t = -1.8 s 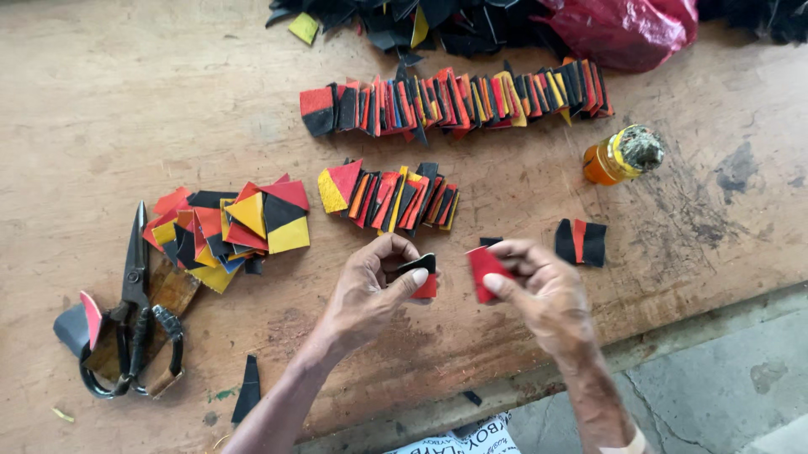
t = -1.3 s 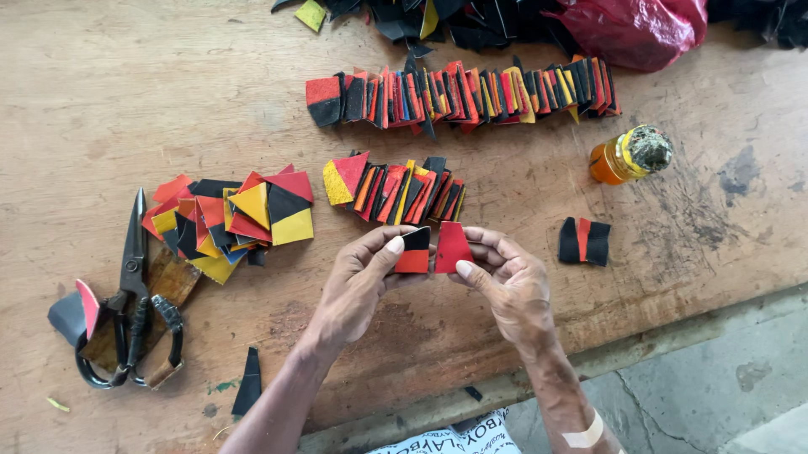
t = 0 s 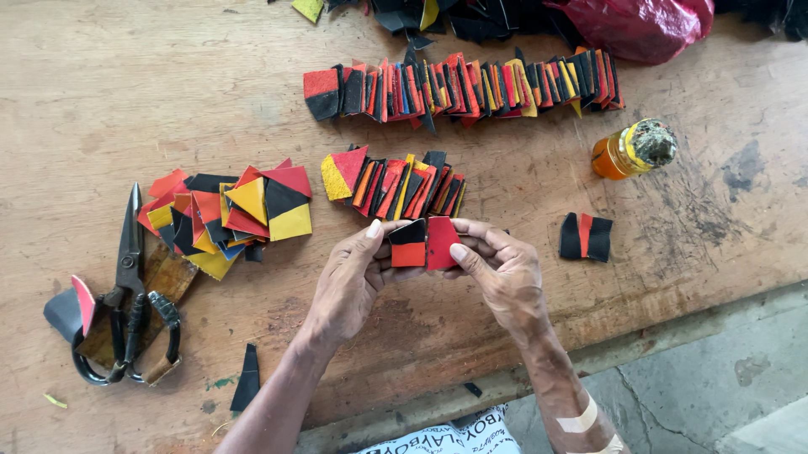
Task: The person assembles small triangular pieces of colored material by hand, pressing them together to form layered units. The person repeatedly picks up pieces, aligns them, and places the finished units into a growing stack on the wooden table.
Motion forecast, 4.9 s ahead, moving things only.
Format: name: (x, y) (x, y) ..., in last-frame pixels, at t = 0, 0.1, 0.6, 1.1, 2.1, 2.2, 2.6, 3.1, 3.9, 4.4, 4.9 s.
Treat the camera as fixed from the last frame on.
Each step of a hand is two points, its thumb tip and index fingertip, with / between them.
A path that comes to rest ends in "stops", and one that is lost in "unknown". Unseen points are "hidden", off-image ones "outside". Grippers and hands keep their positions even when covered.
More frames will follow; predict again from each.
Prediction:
black and orange leather piece: (408, 243) (407, 244) (409, 272) (405, 274) (401, 268) (399, 269) (417, 285) (417, 288) (416, 278) (419, 266) (417, 267)
red leather piece: (442, 243) (441, 244) (438, 260) (440, 260) (433, 266) (437, 267) (450, 273) (448, 275) (444, 265) stops
left hand: (370, 224)/(413, 224) (372, 224)/(413, 224) (421, 254)/(427, 245) (409, 246)/(419, 246) (414, 255)/(418, 250) (416, 260)/(421, 253) (424, 262)/(432, 256) (424, 266)/(429, 259) (423, 259)/(428, 249) (424, 270)/(428, 245) (425, 271)/(426, 248)
right hand: (455, 249)/(451, 222) (454, 247)/(451, 220) (442, 259)/(442, 236) (443, 254)/(445, 233) (433, 259)/(433, 247) (437, 256)/(437, 245) (446, 256)/(447, 248) (443, 257)/(448, 250) (444, 259)/(444, 244) (447, 266)/(443, 251) (445, 267)/(441, 255)

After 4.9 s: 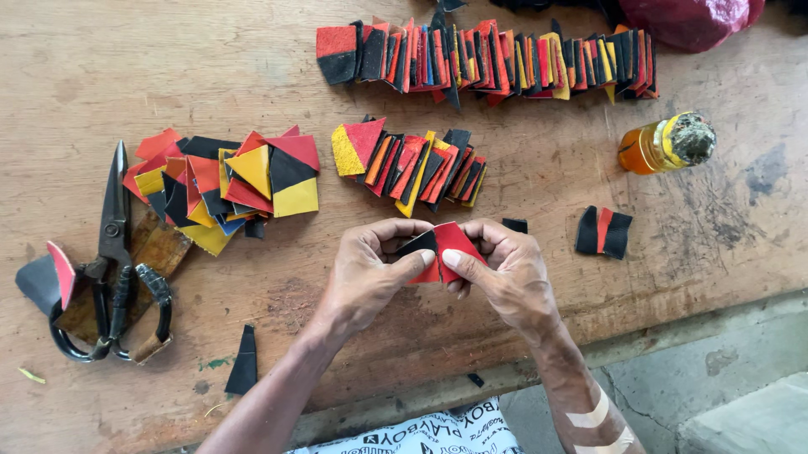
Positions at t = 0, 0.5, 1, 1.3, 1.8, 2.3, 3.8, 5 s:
black and orange leather piece: (422, 251) (420, 247) (420, 252) (421, 261) (424, 261) (424, 251) (430, 241) (442, 278)
red leather piece: (456, 250) (453, 246) (454, 249) (453, 258) (456, 256) (458, 244) (468, 239) (465, 262)
small black rectangular scrap: (515, 227) (515, 227) (515, 227) (515, 227) (515, 227) (515, 227) (515, 227) (520, 265)
left hand: (430, 255)/(432, 231) (436, 255)/(440, 233) (428, 264)/(434, 228) (432, 273)/(443, 237) (433, 271)/(441, 247) (434, 268)/(435, 245) (441, 260)/(439, 230) (434, 272)/(430, 239)
right hand: (451, 253)/(447, 240) (448, 254)/(446, 239) (451, 269)/(443, 244) (453, 276)/(442, 249) (457, 277)/(443, 249) (455, 263)/(450, 228) (455, 260)/(454, 247) (503, 269)/(509, 258)

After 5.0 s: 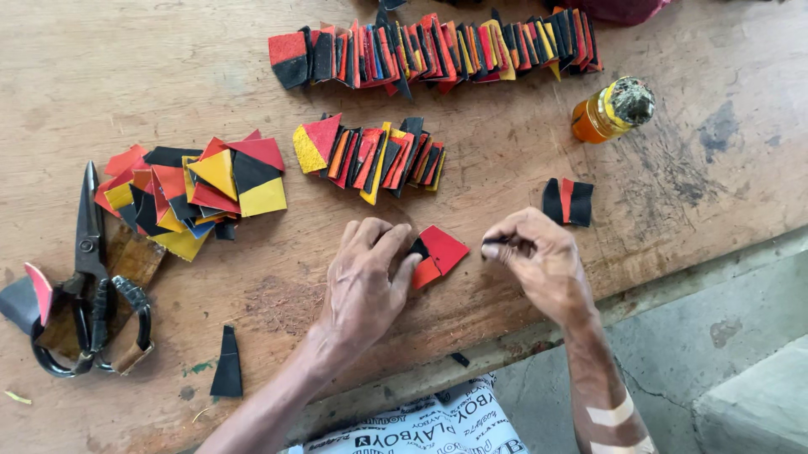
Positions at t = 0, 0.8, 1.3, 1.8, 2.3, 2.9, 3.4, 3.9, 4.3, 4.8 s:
black and orange leather piece: (422, 265) (418, 276) (407, 267) (404, 268) (425, 266) (435, 263) stops
red leather piece: (443, 248) (445, 275) (436, 270) (434, 281) (452, 256) (455, 252) (454, 240) (456, 247) (458, 252) (451, 244)
small black rectangular scrap: (494, 242) (463, 244) (464, 254) (457, 259) (481, 242) (467, 269) (452, 250) (452, 240) (462, 277) (451, 252)
left hand: (415, 262)/(407, 230) (423, 274)/(419, 245) (424, 265)/(421, 252) (418, 263)/(420, 256) (405, 270)/(400, 239) (421, 299)/(428, 269) (428, 301)/(433, 267) (430, 298)/(435, 265) (423, 306)/(433, 271) (419, 305)/(432, 269)
right hand: (483, 252)/(487, 241) (439, 258)/(448, 242) (436, 259)/(441, 245) (433, 258)/(435, 251) (480, 261)/(480, 219) (459, 279)/(465, 270) (459, 261)/(468, 256) (450, 252)/(462, 250) (444, 258)/(458, 255) (446, 259)/(457, 255)

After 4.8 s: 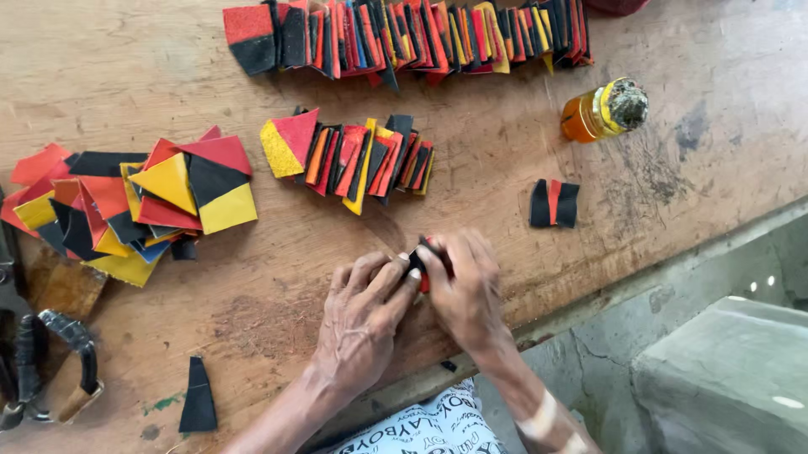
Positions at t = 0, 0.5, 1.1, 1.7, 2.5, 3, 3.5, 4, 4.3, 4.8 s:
red leather piece: (433, 242) (433, 249) (433, 256) (436, 253) (434, 249) (438, 251) (442, 254) (434, 252) (426, 276) (405, 240)
small black rectangular scrap: (434, 252) (430, 244) (429, 211) (461, 263) (439, 271) (428, 240) (467, 200) (478, 200) stops
left hand: (402, 307)/(415, 270) (404, 311)/(415, 279) (412, 302)/(414, 278) (413, 302)/(413, 279) (402, 302)/(414, 274) (409, 303)/(413, 277) (426, 286)/(409, 243) (413, 254)/(402, 235) (411, 269)/(417, 252) (409, 263)/(388, 227)
right hand: (427, 257)/(439, 254) (429, 254)/(441, 256) (438, 216)/(450, 216) (449, 263)/(461, 266) (426, 262)/(439, 259) (424, 246)/(435, 244) (462, 205)/(485, 197) (429, 270)/(442, 234) (436, 272)/(436, 252) (436, 242)/(434, 228)

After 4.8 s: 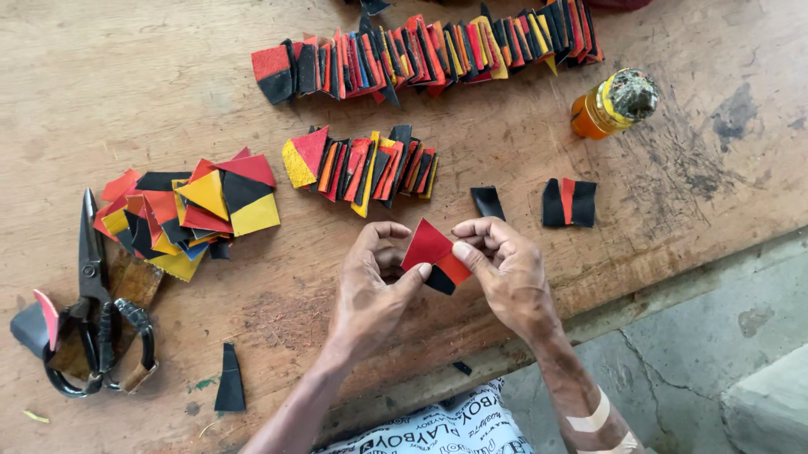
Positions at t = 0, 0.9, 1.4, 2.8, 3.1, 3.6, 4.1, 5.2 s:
black and orange leather piece: (447, 275) (419, 278) (451, 261) (452, 245) (447, 251) (442, 242) (439, 236) (261, 200)
red leather piece: (427, 247) (427, 261) (419, 259) (417, 252) (411, 255) (412, 254) (416, 251) (224, 207)
left hand: (428, 268)/(408, 233) (431, 277)/(422, 241) (414, 251)/(415, 228) (424, 259)/(417, 228) (426, 264)/(411, 227) (420, 253)/(413, 225) (427, 258)/(406, 213) (237, 213)/(196, 162)
right hand: (456, 248)/(456, 235) (438, 256)/(457, 256) (486, 209)/(501, 228) (464, 260)/(471, 243) (452, 268)/(457, 241) (452, 258)/(470, 227) (443, 258)/(450, 253) (453, 248)/(473, 267)

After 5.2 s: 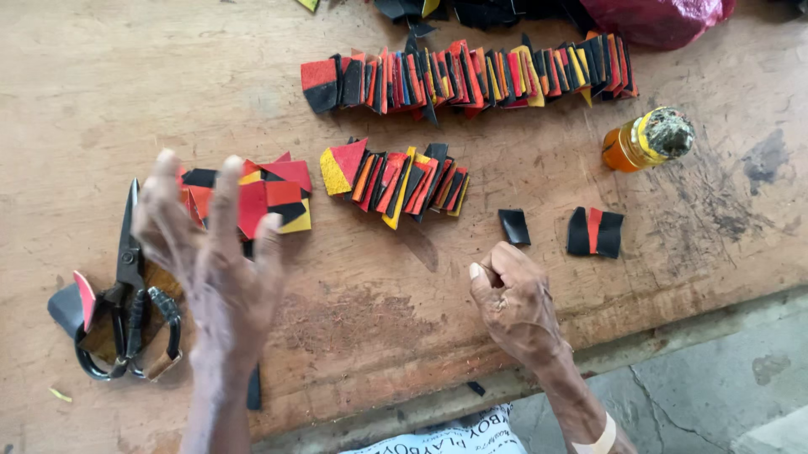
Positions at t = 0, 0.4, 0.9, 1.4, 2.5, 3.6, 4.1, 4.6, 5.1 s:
beige and black leather piece: hidden hidden (452, 176) (464, 195) (465, 258) (421, 254) stops
yellow leather strip: hidden hidden (461, 171) (478, 176) (463, 327) (455, 263) stops
left hand: (268, 214)/(236, 162) (448, 213)/(454, 164) (438, 189)/(445, 158) (424, 196)/(449, 153) (439, 269)/(460, 237) (432, 260)/(435, 244) stops
right hand: (471, 266)/(490, 287) (470, 250)/(475, 249) (455, 193)/(458, 182) (484, 198)/(481, 188) (481, 327)/(473, 318) (465, 266)/(468, 248) (465, 265)/(469, 247) (464, 263)/(468, 244) (461, 264)/(464, 243)

